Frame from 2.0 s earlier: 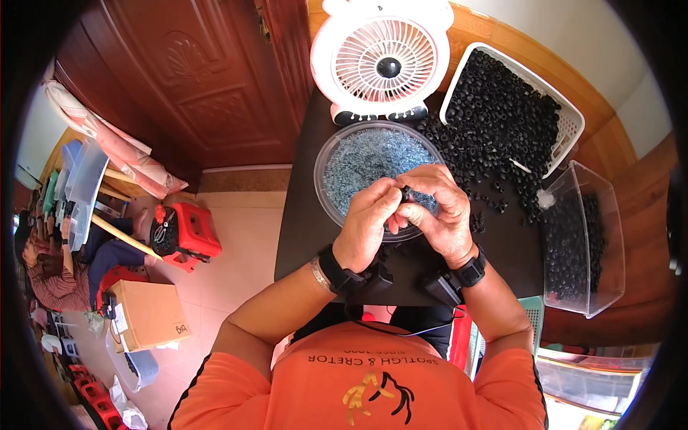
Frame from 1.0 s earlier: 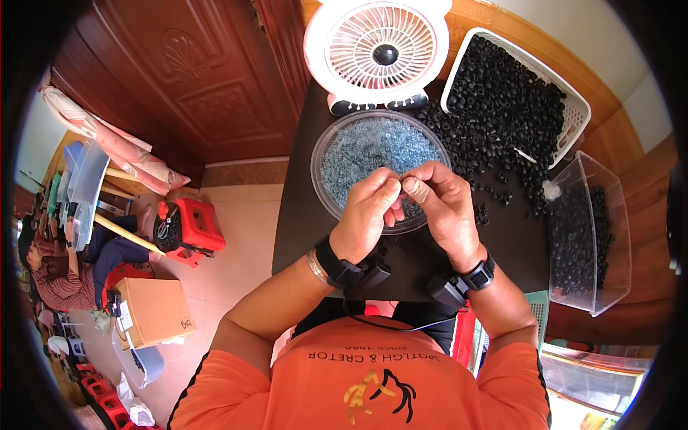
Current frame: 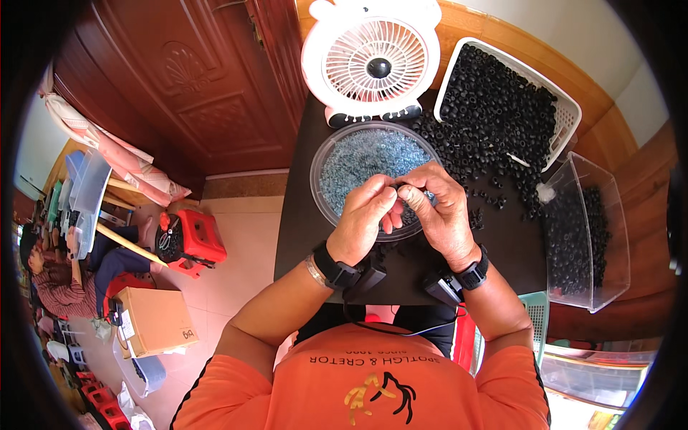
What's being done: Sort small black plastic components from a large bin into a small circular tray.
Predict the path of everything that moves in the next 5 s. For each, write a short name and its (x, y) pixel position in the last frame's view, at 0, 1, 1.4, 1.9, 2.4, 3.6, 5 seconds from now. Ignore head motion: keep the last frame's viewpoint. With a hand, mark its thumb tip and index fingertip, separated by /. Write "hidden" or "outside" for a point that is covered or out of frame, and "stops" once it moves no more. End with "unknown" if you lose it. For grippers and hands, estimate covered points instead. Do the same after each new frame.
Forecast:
left hand: (391, 186)/(403, 191) (389, 187)/(402, 197) (388, 187)/(402, 199) (378, 183)/(395, 194) (383, 187)/(396, 199) (374, 188)/(390, 200) (378, 181)/(393, 191)
right hand: (403, 190)/(402, 183) (410, 183)/(402, 178) (406, 186)/(400, 180) (390, 202)/(397, 175) (394, 199)/(398, 180) (389, 203)/(394, 185) (494, 181)/(497, 175)

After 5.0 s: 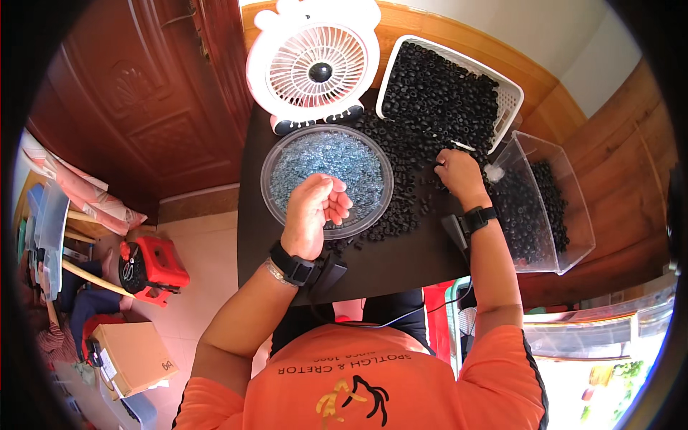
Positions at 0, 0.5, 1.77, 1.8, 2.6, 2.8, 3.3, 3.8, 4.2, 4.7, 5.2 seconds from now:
small black plastic cap: (439, 163) (365, 179) (302, 167) (302, 168) (309, 169) (309, 168) (346, 185) (342, 185) (329, 177) (336, 182) (327, 183)
left hand: (325, 181)/(341, 189) (342, 183)/(355, 184) (295, 169)/(306, 170) (294, 169)/(306, 170) (301, 169)/(312, 173) (302, 169)/(313, 173) (336, 184)/(347, 183) (337, 185)/(347, 188) (319, 177)/(333, 181) (327, 181)/(339, 184) (319, 177)/(334, 176)
right hand: (441, 168)/(443, 162) (366, 187)/(365, 170) (351, 199)/(350, 197) (352, 193)/(352, 190) (346, 187)/(349, 178) (346, 185)/(347, 175) (357, 177)/(356, 201) (349, 181)/(349, 196) (351, 174)/(348, 180) (357, 168)/(355, 170) (340, 193)/(335, 175)

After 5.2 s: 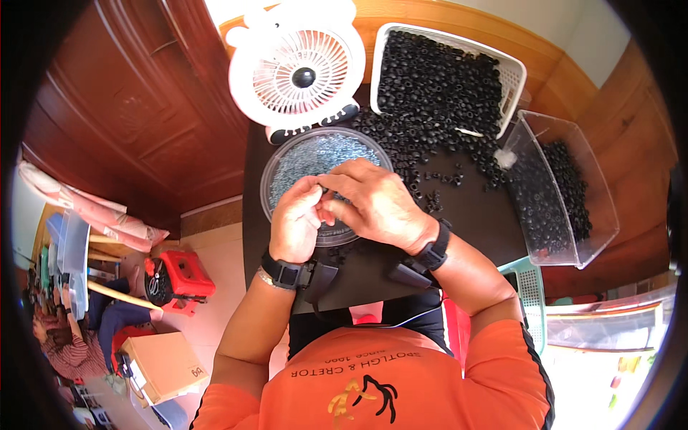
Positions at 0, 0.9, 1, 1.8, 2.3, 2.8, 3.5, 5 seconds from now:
small black plastic cap: (324, 190) (333, 190) (334, 190) (342, 194) (344, 194) (340, 194) stops
left hand: (314, 184)/(331, 182) (323, 191)/(335, 191) (324, 191)/(335, 191) (331, 193)/(346, 193) (333, 194)/(349, 195) (332, 193)/(347, 193) (340, 196)/(346, 192) (330, 191)/(344, 187)
right hand: (334, 200)/(327, 182) (438, 171)/(439, 168) (438, 171)/(439, 167) (348, 178)/(341, 170) (350, 183)/(338, 174) (349, 175)/(339, 168) (352, 180)/(350, 177) (339, 199)/(339, 172)

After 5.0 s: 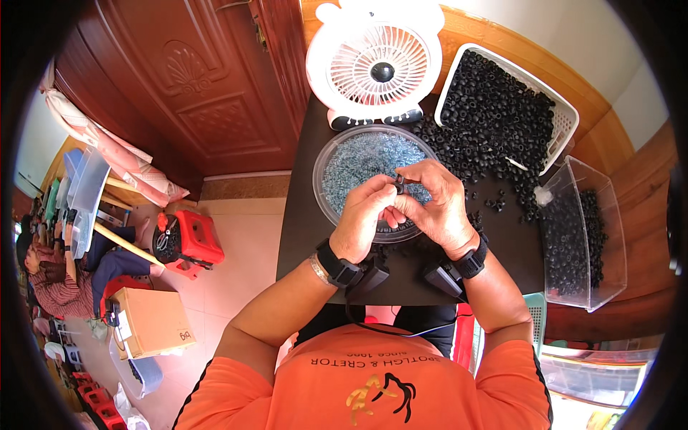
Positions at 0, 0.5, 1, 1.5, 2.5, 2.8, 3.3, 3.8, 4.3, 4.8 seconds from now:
small black plastic cap: hidden hidden hidden hidden (474, 174) (436, 178) (391, 182) (388, 176) (379, 173) (381, 175)
left hand: (390, 188)/(402, 188) (384, 187)/(402, 196) (382, 188)/(399, 202) (373, 186)/(396, 193) (383, 182)/(398, 193) (394, 187)/(405, 193) (383, 183)/(394, 184) (384, 178)/(390, 177) (372, 175)/(381, 175) (374, 176)/(381, 177)
right hand: (395, 198)/(403, 173) (392, 203)/(404, 180) (390, 203)/(397, 187) (483, 160)/(501, 150) (473, 176)/(476, 171) (440, 188)/(444, 175) (399, 194)/(397, 175) (403, 206)/(404, 194) (408, 193)/(407, 187) (409, 178)/(404, 172)

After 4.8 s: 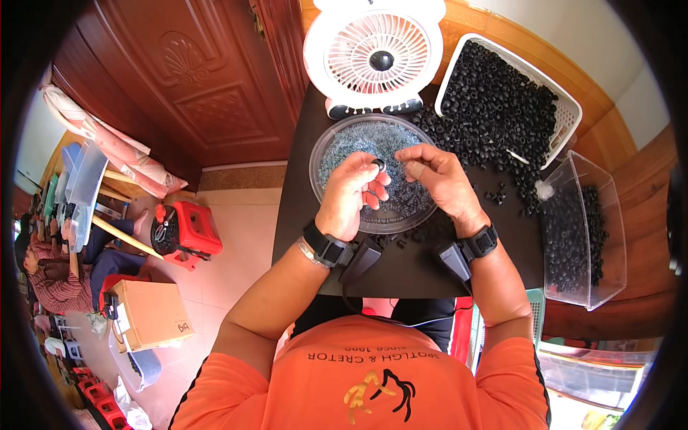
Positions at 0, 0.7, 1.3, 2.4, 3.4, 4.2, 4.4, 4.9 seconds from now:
small black plastic cap: (378, 164) (387, 171) (372, 160) (393, 176) (394, 178) (386, 179) (381, 174) (386, 176)
left hand: (372, 166)/(379, 167) (379, 173)/(389, 175) (363, 161)/(371, 162) (386, 175)/(394, 177) (387, 177)/(394, 182) (379, 175)/(392, 179) (372, 173)/(386, 176) (376, 174)/(387, 179)
right hand: (407, 168)/(402, 162) (405, 171)/(398, 166) (409, 164)/(408, 152) (401, 160)/(402, 170) (404, 158)/(395, 171) (397, 192)/(392, 172) (449, 167)/(447, 161) (474, 192)/(473, 184)

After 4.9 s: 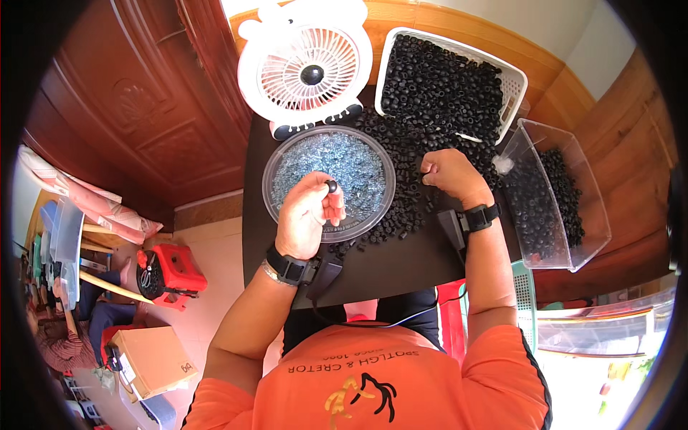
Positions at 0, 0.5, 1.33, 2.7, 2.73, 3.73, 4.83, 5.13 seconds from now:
small black plastic cap: (331, 186) (349, 190) (345, 188) (343, 192) (343, 192) (330, 190) (333, 186) hidden
small black plastic insert: (427, 172) (354, 172) (348, 176) (345, 185) (345, 185) (328, 182) (336, 182) hidden
left hand: (321, 185)/(333, 189) (340, 189)/(351, 190) (342, 193)/(347, 187) (340, 193)/(348, 191) (340, 193)/(348, 191) (321, 181)/(334, 186) (319, 181)/(341, 193) (310, 185)/(330, 186)
right hand: (430, 182)/(428, 174) (360, 167)/(354, 165) (356, 175)/(350, 170) (352, 182)/(346, 178) (351, 183)/(346, 178) (329, 204)/(325, 175) (330, 196)/(333, 176) (476, 108)/(492, 97)

